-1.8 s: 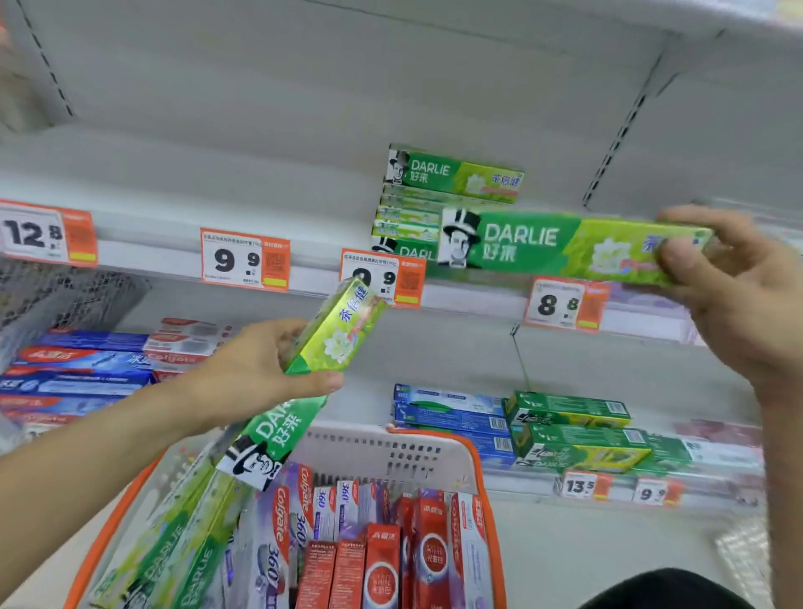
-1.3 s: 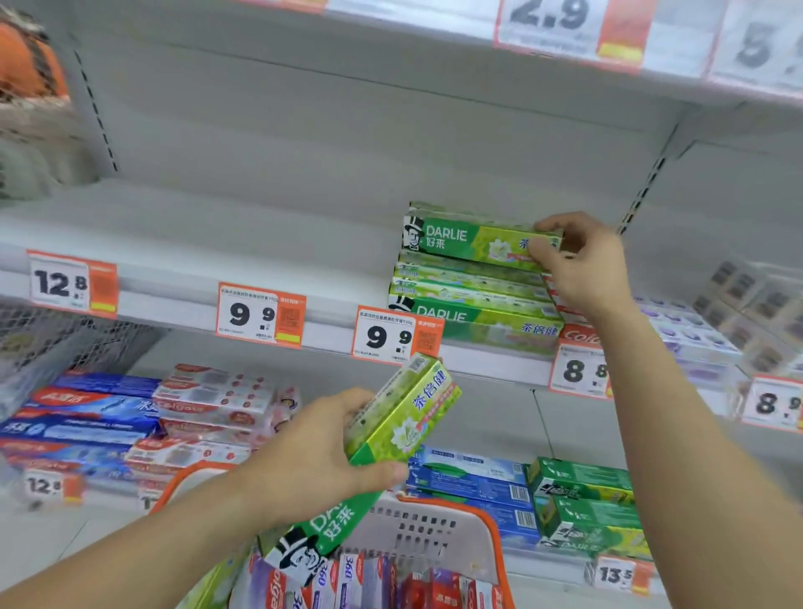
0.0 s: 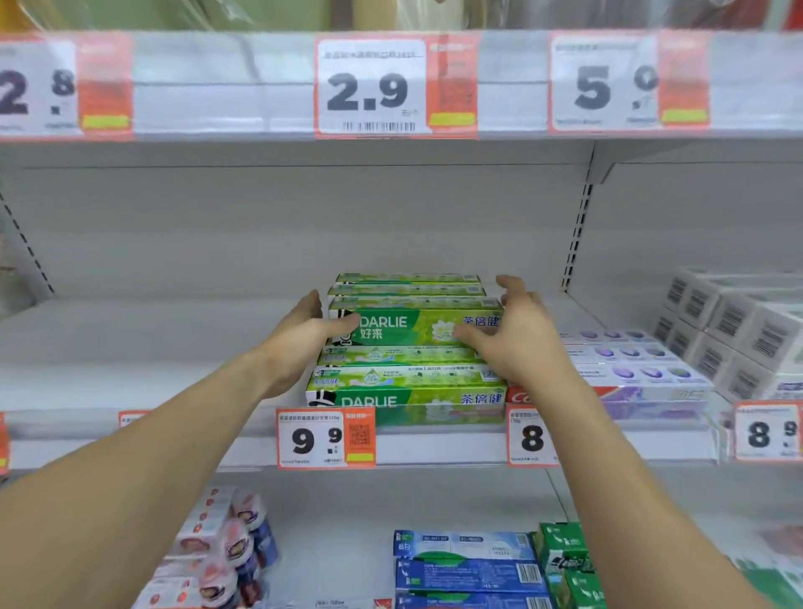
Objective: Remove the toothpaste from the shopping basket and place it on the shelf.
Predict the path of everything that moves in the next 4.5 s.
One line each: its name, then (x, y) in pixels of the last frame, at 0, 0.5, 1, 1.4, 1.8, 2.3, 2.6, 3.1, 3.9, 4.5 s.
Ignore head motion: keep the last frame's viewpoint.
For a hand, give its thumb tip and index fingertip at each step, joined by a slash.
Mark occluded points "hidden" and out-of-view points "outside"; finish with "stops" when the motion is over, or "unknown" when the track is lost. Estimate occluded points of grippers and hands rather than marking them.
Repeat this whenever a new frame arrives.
red Colgate Optic White box: outside outside outside outside outside outside outside outside (228, 601) (81, 353)
left hand: (359, 321)/(339, 299) (364, 324)/(355, 310) (380, 554)/(372, 583) outside outside outside outside outside outside/(167, 593) outside/(120, 595)
right hand: (453, 325)/(496, 272) (451, 325)/(481, 279) (395, 545)/(398, 548) outside outside outside outside outside (207, 552)/(244, 487) (67, 305)/(99, 276)

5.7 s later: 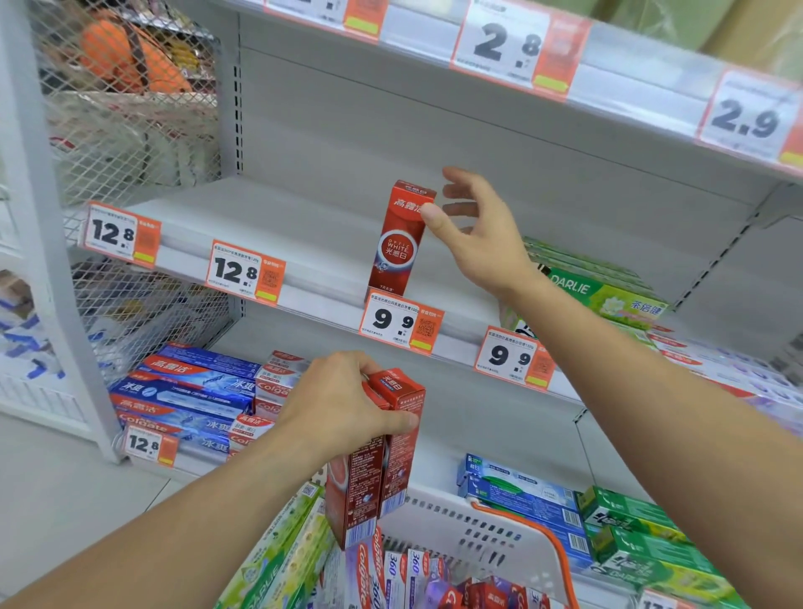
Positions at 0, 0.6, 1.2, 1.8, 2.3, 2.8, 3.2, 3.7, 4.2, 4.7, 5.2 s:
red Colgate Optic White box: (399, 241) (399, 241) (399, 241) (399, 241) (399, 241) (399, 241) (399, 241) (402, 236) (408, 239) (418, 244) (416, 241)
red Colgate Optic White box: (399, 439) (438, 416) (484, 203) (439, 252) (440, 252) (440, 252) (440, 252) (440, 252) (446, 254) (455, 256) (454, 256)
red Colgate Optic White box: (356, 477) (419, 486) (386, 465) (385, 459) (429, 458) (486, 396) (575, 235) (466, 234) (471, 201) stops
left hand: (422, 420)/(387, 387) (454, 407)/(420, 381) (414, 386)/(383, 383) (408, 379)/(377, 384) (454, 374)/(413, 379) (488, 402)/(474, 360) (417, 245)/(355, 185) (444, 274)/(403, 216) (451, 268)/(403, 224) stops
right hand: (425, 209)/(441, 177) (435, 442)/(438, 370) (490, 209)/(508, 148) (448, 243)/(479, 182) (419, 479)/(433, 378) (474, 403)/(474, 365) (551, 252)/(588, 223) (465, 270)/(467, 240) (445, 274)/(465, 235) (455, 281)/(467, 238) (448, 282)/(450, 232)

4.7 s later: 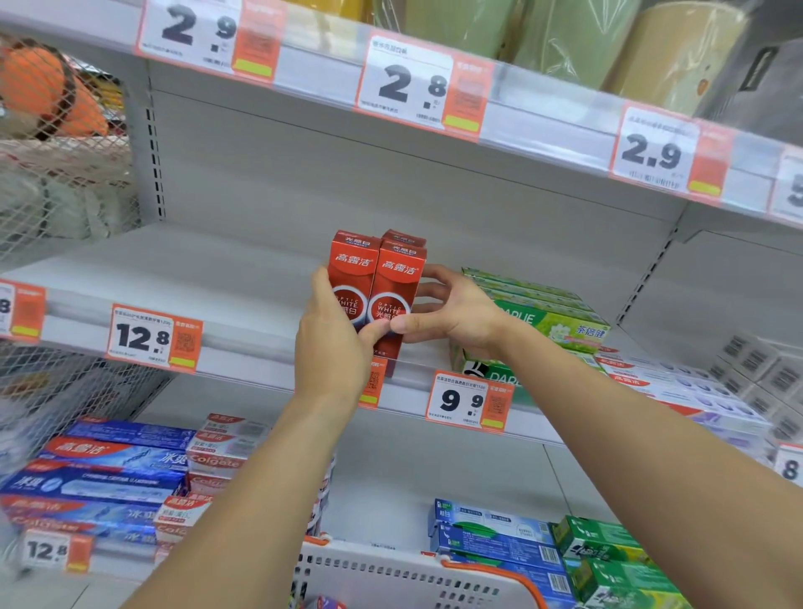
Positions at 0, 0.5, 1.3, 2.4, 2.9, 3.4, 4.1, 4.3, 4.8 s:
red Colgate Optic White box: outside outside outside outside outside outside (413, 505) (401, 489) (421, 490)
red Colgate Optic White box: outside outside outside outside outside outside (512, 379) (491, 276) (430, 298)
left hand: (390, 316)/(339, 272) (391, 318)/(337, 267) (414, 463)/(408, 469) outside outside outside (453, 483)/(409, 436) (434, 479)/(399, 431) (454, 483)/(423, 425)
right hand: (394, 326)/(405, 277) (385, 329)/(387, 272) (459, 529)/(466, 528) outside outside outside (541, 354)/(551, 318) (504, 239)/(517, 214) (435, 262)/(447, 239)

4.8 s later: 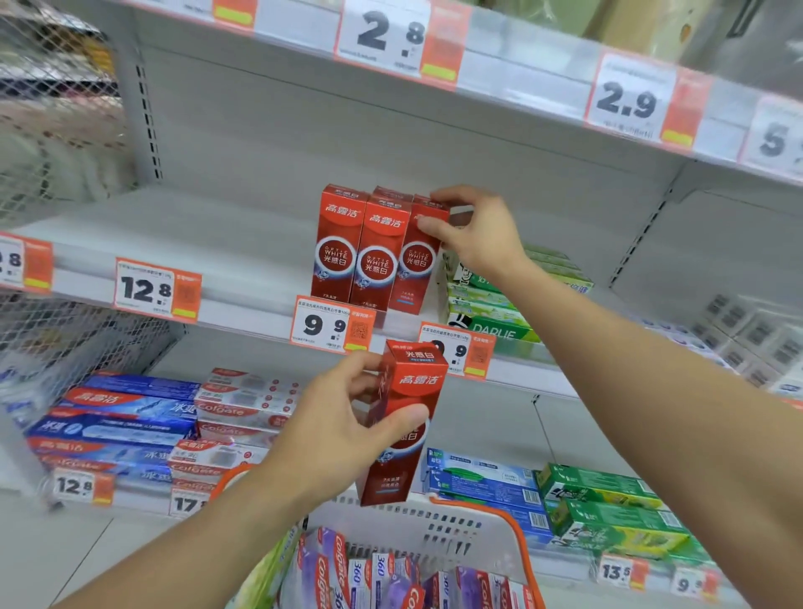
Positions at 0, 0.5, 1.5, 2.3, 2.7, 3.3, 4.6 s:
red Colgate Optic White box: (401, 422) (387, 394) (425, 251) stops
red Colgate Optic White box: (419, 255) (430, 206) stops
purple Colgate 360 box: (474, 589) (474, 589) (474, 589) (474, 589) (474, 589) (474, 589) outside
left hand: (427, 410)/(404, 364) (413, 380)/(390, 333) (360, 336)/(309, 278) (421, 416)/(416, 419) outside outside outside
right hand: (421, 217)/(434, 196) (419, 313)/(410, 282) (440, 232)/(453, 185) (468, 383)/(465, 381) outside outside/(504, 563) outside

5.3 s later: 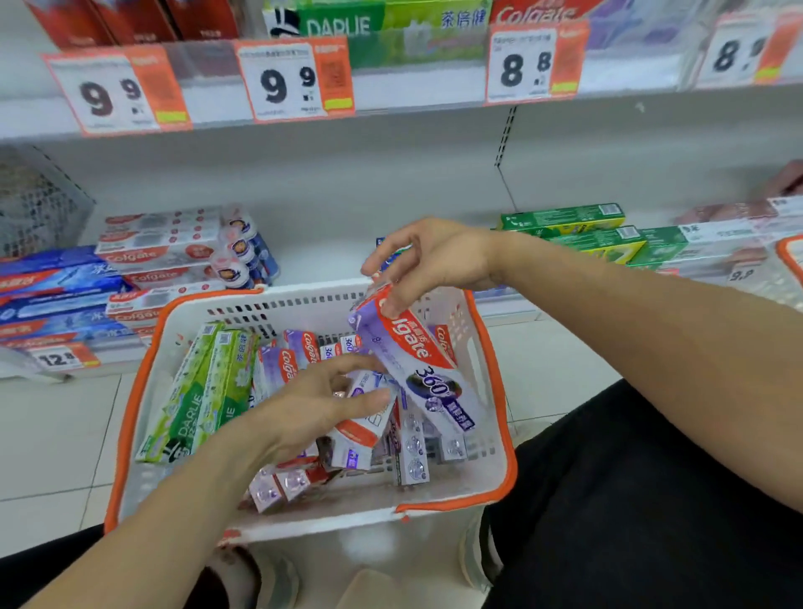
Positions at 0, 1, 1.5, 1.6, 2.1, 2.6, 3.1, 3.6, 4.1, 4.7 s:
Colgate box with purple starburst: (364, 421) outside outside outside outside outside outside (375, 7) outside outside
purple Colgate 360 box: (418, 362) (168, 186) outside outside outside outside outside hidden hidden hidden
left hand: (399, 391)/(394, 363) (109, 277)/(175, 222) outside outside outside outside outside/(34, 133) (412, 130)/(385, 101) outside outside
right hand: (390, 314)/(372, 281) (273, 215)/(260, 175) outside outside outside outside (225, 238)/(201, 216) (419, 166)/(420, 134) outside outside

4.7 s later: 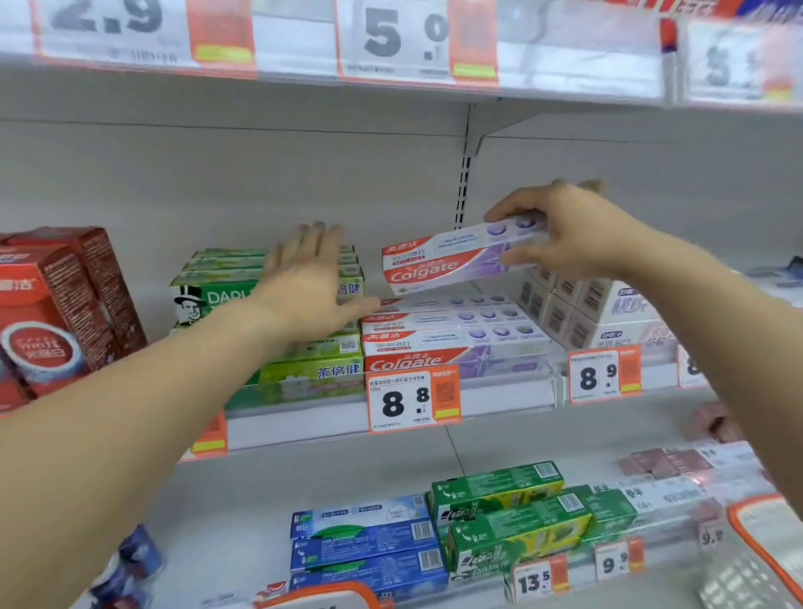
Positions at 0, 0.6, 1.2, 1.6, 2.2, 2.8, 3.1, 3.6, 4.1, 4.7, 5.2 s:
Colgate box with purple starburst: (462, 254) (415, 286) (402, 299) (402, 299) hidden hidden hidden hidden hidden hidden hidden
left hand: (381, 298)/(341, 227) (353, 296)/(332, 249) (352, 301)/(332, 253) (227, 428)/(223, 439) outside outside outside outside outside outside outside
right hand: (501, 259)/(487, 222) (453, 291)/(435, 275) (431, 297)/(421, 290) (276, 519)/(260, 526) outside outside outside outside outside outside outside

